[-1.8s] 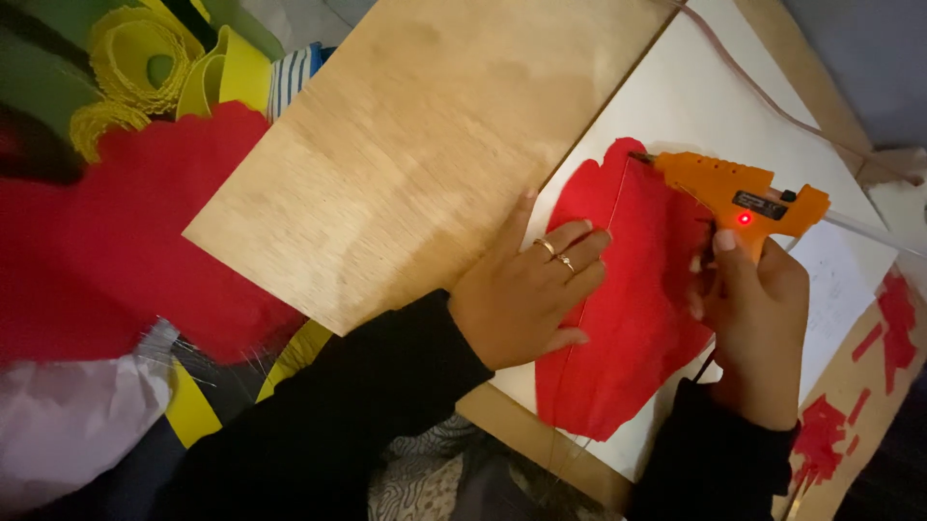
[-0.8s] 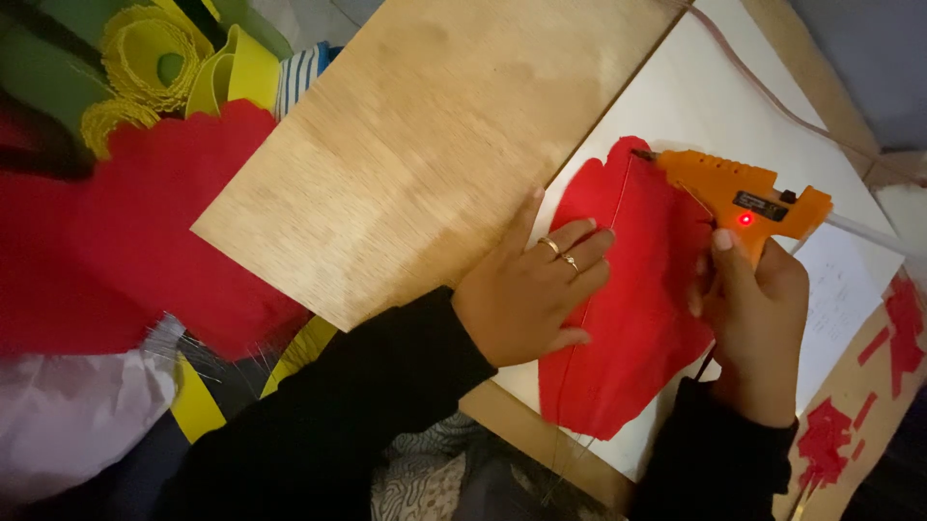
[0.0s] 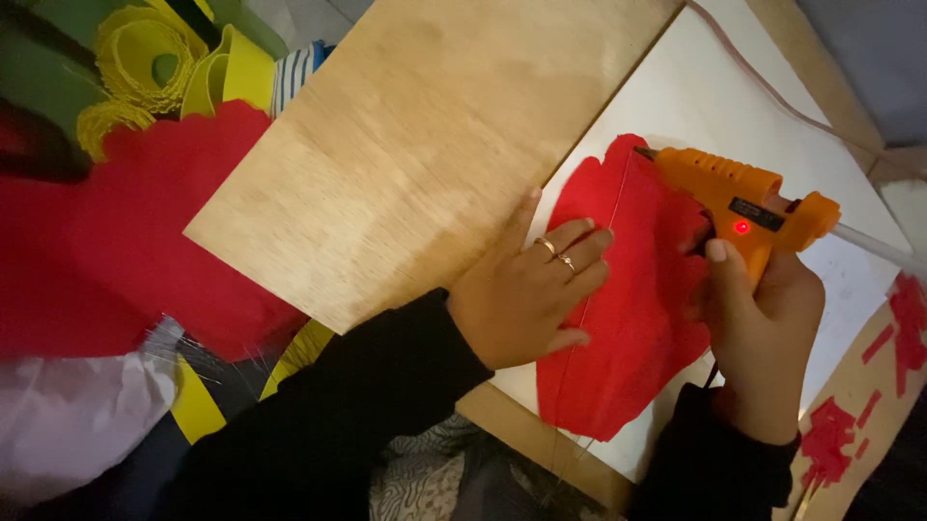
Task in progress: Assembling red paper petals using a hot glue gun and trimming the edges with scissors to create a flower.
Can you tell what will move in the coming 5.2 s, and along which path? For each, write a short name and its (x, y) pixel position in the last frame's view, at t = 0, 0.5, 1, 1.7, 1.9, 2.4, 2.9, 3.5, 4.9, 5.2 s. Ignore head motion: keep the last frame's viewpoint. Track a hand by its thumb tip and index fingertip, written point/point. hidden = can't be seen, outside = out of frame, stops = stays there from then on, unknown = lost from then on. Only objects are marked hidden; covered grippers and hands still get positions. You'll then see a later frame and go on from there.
right hand: (722, 240)/(704, 251) (718, 236)/(720, 279) (722, 236)/(742, 291) (723, 245)/(712, 275) (718, 245)/(729, 294) (720, 245)/(748, 301) (720, 255)/(724, 266) (718, 251)/(732, 281) (731, 241)/(704, 273) (727, 240)/(728, 289)

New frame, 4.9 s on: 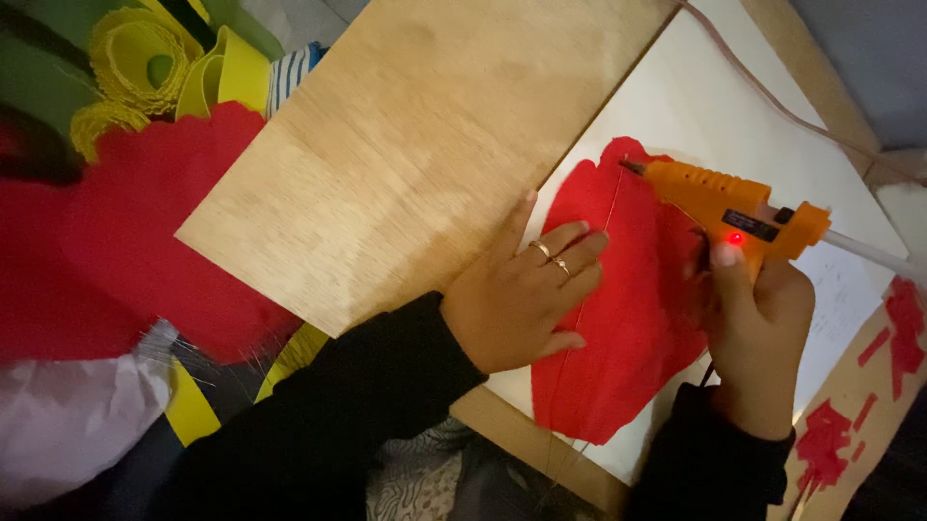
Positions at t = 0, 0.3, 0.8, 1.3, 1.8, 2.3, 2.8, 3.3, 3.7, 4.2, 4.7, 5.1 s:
orange hot glue gun: (734, 214) (736, 213) (778, 220) (818, 252) (811, 238) (765, 240) (781, 194) (761, 190) (768, 193) (762, 222) (724, 209) (722, 210)
left hand: (575, 348)/(599, 268) (576, 346)/(598, 271) (613, 358)/(626, 265) outside outside outside (590, 330)/(627, 285) (590, 329)/(606, 276) (589, 328)/(607, 277) (593, 326)/(605, 257) (591, 323)/(602, 273) (590, 323)/(596, 274)
right hand: (727, 244)/(700, 275) (723, 243)/(724, 292) (762, 250)/(722, 277) (778, 300)/(804, 258) (805, 294)/(802, 265) (828, 301)/(794, 280) (770, 226)/(728, 200) (750, 226)/(712, 199) (754, 226)/(719, 205) (755, 252)/(703, 268) (720, 240)/(685, 253) (717, 238)/(680, 262)

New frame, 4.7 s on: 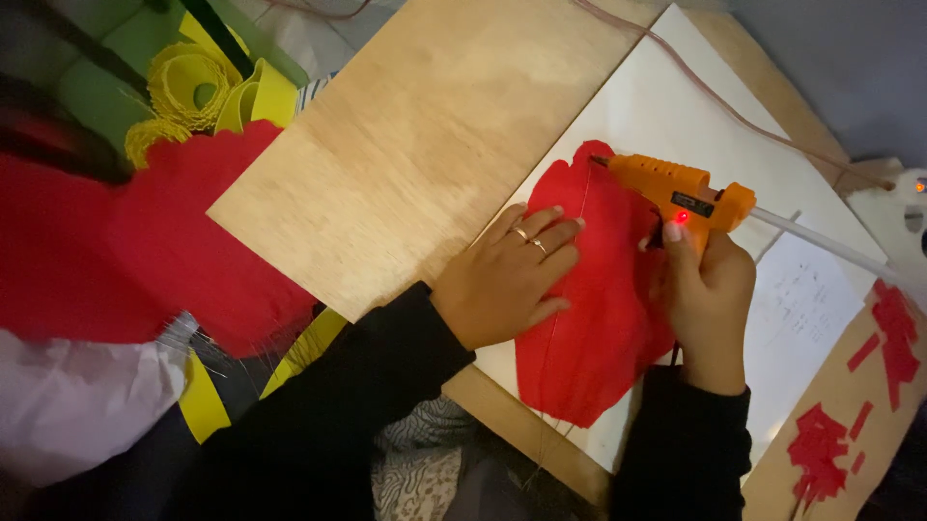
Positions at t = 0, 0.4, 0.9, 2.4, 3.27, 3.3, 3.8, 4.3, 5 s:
orange hot glue gun: (679, 197) (678, 197) (682, 200) (684, 195) (787, 204) (800, 208) (822, 337) (776, 348) (776, 348)
right hand: (677, 223)/(653, 242) (674, 222)/(648, 250) (679, 227)/(654, 254) (678, 222)/(666, 255) (802, 238)/(758, 218) (821, 242)/(772, 215) (818, 356)/(789, 361) (788, 469)/(768, 437) outside

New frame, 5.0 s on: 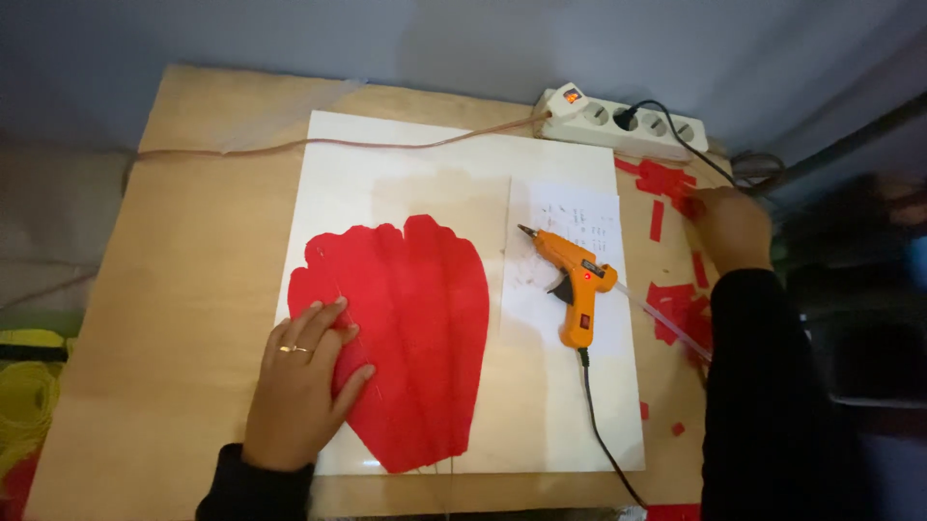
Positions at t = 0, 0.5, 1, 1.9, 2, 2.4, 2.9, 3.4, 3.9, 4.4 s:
small red paper strip: hidden hidden hidden hidden hidden (650, 176) (704, 173) (704, 194) (530, 227) (339, 240)
thin red paper strip: (691, 207) (736, 193) (717, 215) (647, 269) (647, 269) (647, 269) (647, 269) (647, 269) hidden hidden
right hand: (682, 182)/(665, 180) (716, 197)/(732, 188) (696, 217)/(699, 205) (684, 205)/(679, 180) (673, 195)/(667, 166) (651, 185)/(640, 173) (711, 166)/(698, 151) (697, 186)/(702, 184) (535, 208)/(538, 201) (331, 225)/(338, 223)

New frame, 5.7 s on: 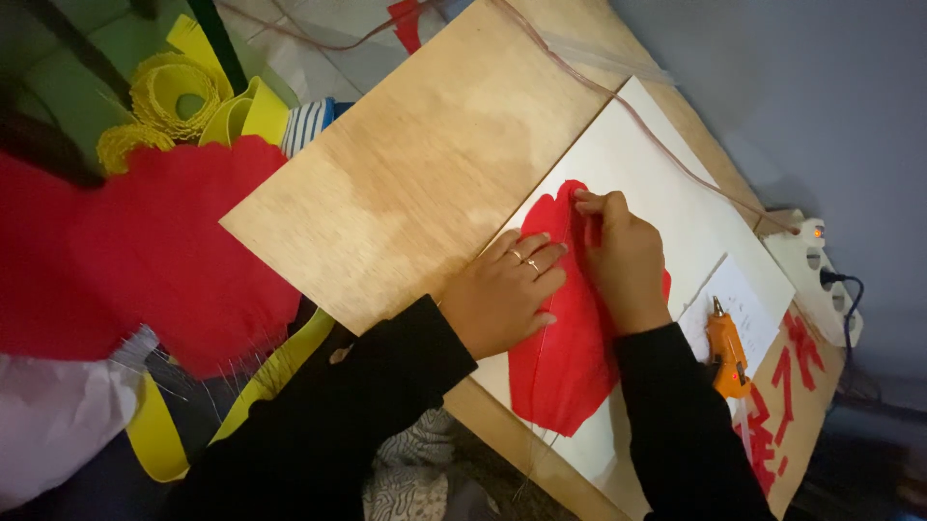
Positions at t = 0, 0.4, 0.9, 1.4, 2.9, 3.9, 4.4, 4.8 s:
small red paper strip: (577, 207) (573, 207) (575, 209) (571, 211) (573, 211) (588, 218) (588, 223) (573, 217)
left hand: (552, 320)/(563, 274) (551, 319)/(563, 274) (549, 320)/(563, 274) (553, 322)/(563, 276) (550, 321)/(566, 273) (552, 322)/(561, 283) (546, 233)/(580, 234) (550, 235)/(569, 226)
right hand: (596, 222)/(588, 211) (576, 222)/(579, 213) (617, 225)/(590, 206) (590, 219)/(573, 205) (583, 235)/(569, 219) (688, 254)/(690, 225) (731, 407)/(732, 425) (723, 395)/(707, 420)

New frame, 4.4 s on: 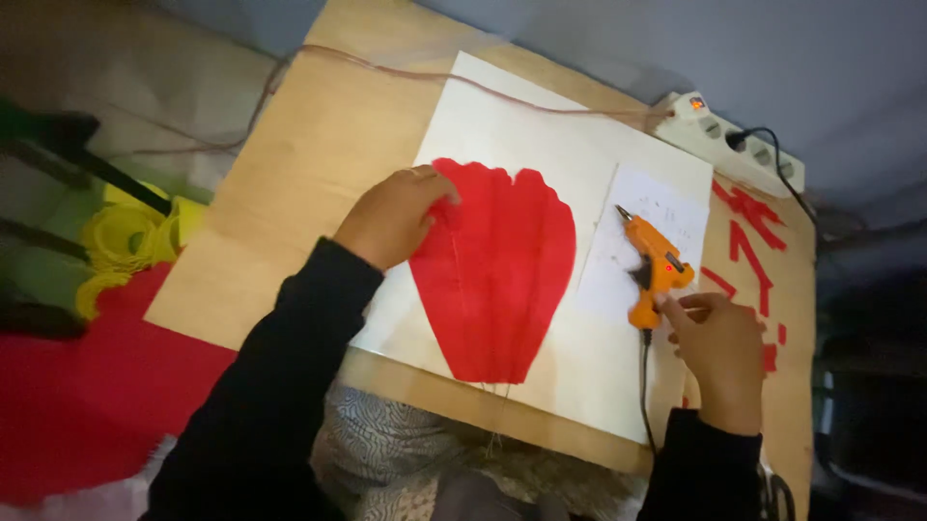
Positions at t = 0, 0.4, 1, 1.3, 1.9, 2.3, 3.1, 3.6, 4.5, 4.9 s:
orange hot glue gun: (658, 262) (662, 259) (701, 268) (721, 265) (561, 229) (518, 222) (514, 208) (510, 202) stops
small red paper strip: (448, 192) (444, 193) (446, 187) (448, 187) (444, 177) (444, 172) (431, 167) (428, 164) stops
left hand: (420, 216)/(451, 205) (435, 216)/(450, 202) (461, 241)/(442, 213) (436, 203)/(436, 219) (444, 189)/(445, 179) (442, 175)/(445, 172) (426, 165)/(435, 170) (422, 164)/(433, 171) (418, 155)/(432, 161) (419, 155)/(433, 168)
right hand: (659, 296)/(676, 312) (655, 289)/(656, 317) (697, 307)/(673, 275) (703, 319)/(690, 272) (532, 259)/(546, 278) (476, 246)/(488, 251) (482, 238)/(500, 249) (483, 226)/(494, 246) stops

